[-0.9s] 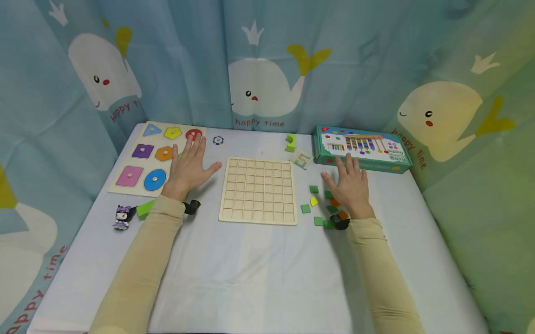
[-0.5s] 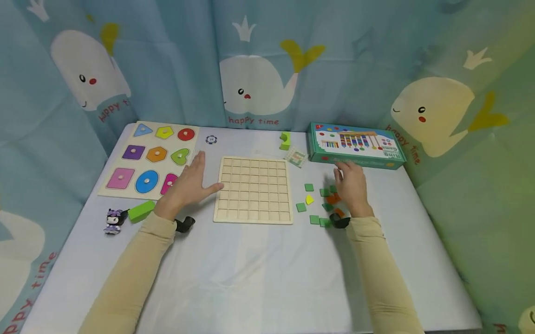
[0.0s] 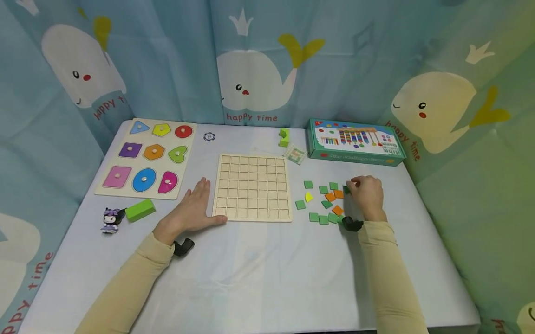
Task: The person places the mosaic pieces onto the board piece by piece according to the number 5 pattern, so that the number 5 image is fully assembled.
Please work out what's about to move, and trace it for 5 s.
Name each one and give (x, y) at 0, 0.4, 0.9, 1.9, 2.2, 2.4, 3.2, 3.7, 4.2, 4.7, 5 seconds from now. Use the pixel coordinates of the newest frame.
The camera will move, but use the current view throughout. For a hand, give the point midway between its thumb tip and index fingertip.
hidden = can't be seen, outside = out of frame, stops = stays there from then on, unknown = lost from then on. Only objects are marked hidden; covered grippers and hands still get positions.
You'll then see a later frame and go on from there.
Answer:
green quarter-circle mosaic tile: (346, 190) (345, 190) (340, 183) (249, 168) (248, 169) stops
green square mosaic tile: (308, 185) (308, 185) (308, 185) (308, 185) (308, 185) (308, 185) (308, 185) (308, 185) (308, 185) (307, 182) (292, 169)
right hand: (361, 183) (359, 191) (351, 181) (259, 168) (254, 167) (253, 166) (253, 165) (294, 158) (321, 178) (318, 181) (304, 171)

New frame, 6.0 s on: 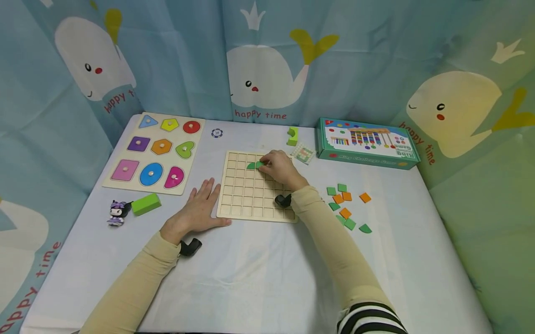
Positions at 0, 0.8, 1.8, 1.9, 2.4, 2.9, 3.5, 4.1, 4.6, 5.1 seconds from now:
green square mosaic tile: (331, 191) (331, 191) (330, 191) (329, 190) (316, 179) (279, 166) (269, 167) stops
right hand: (270, 165) (283, 164) (341, 192) (340, 192) (326, 180) (289, 167) (278, 167) (290, 167) (348, 180) (352, 189)

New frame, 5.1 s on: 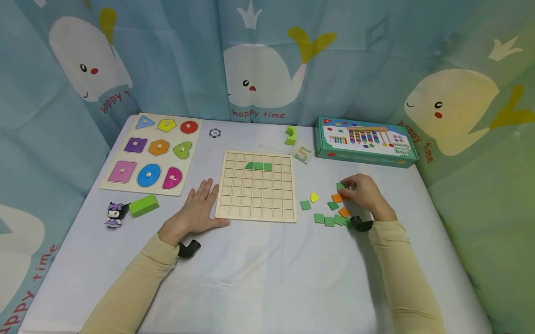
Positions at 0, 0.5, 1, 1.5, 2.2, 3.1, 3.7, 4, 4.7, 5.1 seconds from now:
green square mosaic tile: (339, 186) (327, 179) (283, 167) (277, 168) stops
orange square mosaic tile: (364, 196) (364, 196) (364, 196) (364, 196) (364, 196) (364, 196) (343, 180) (293, 173) (248, 173) (248, 173)
right hand: (351, 188) (337, 180) (294, 168) (287, 168) (319, 175) (379, 199) (354, 182) (307, 175) (261, 173) (271, 171)

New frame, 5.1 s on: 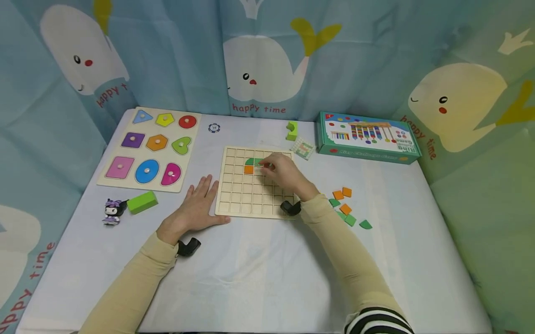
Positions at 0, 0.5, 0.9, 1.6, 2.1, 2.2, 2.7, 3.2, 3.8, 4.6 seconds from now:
orange square mosaic tile: (347, 192) (347, 192) (347, 191) (309, 175) (257, 174) (253, 175) (247, 177) stops
right hand: (271, 168) (354, 182) (360, 193) (320, 176) (268, 176) (264, 176) (258, 178) (273, 176) (349, 187) (348, 196)

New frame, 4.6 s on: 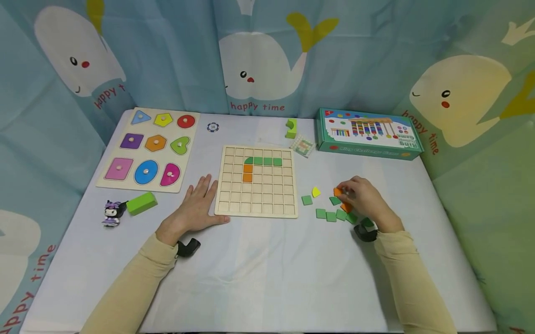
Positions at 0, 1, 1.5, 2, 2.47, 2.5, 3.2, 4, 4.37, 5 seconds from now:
orange square mosaic tile: (338, 192) (270, 182) (258, 177) stops
orange square mosaic tile: (347, 207) (347, 207) (347, 207) (347, 207) (347, 207) (347, 207) (345, 201) (309, 182) (276, 177) (268, 178)
right hand: (348, 194) (279, 184) (268, 178) (292, 178) (357, 199) (357, 201) (357, 204) (320, 185) (285, 179) (283, 177)

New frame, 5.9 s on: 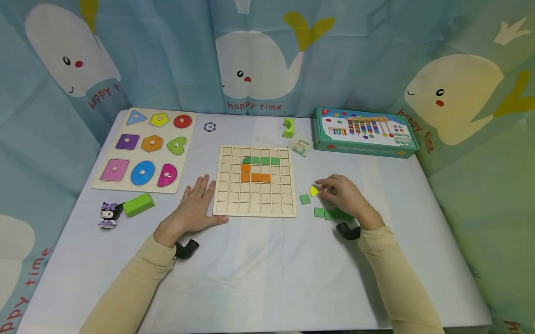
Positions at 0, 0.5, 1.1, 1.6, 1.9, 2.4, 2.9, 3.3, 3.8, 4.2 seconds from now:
yellow quarter-circle mosaic tile: (313, 191) (313, 189) (313, 194) (306, 184) (284, 177) (274, 177) stops
green square mosaic tile: (305, 199) (305, 199) (305, 199) (305, 199) (305, 199) (305, 199) (305, 199) (304, 198) (298, 188) (277, 188)
right hand: (328, 189) (324, 190) (325, 192) (315, 186) (295, 179) (284, 177) (312, 184) (315, 199) (309, 190) (288, 189)

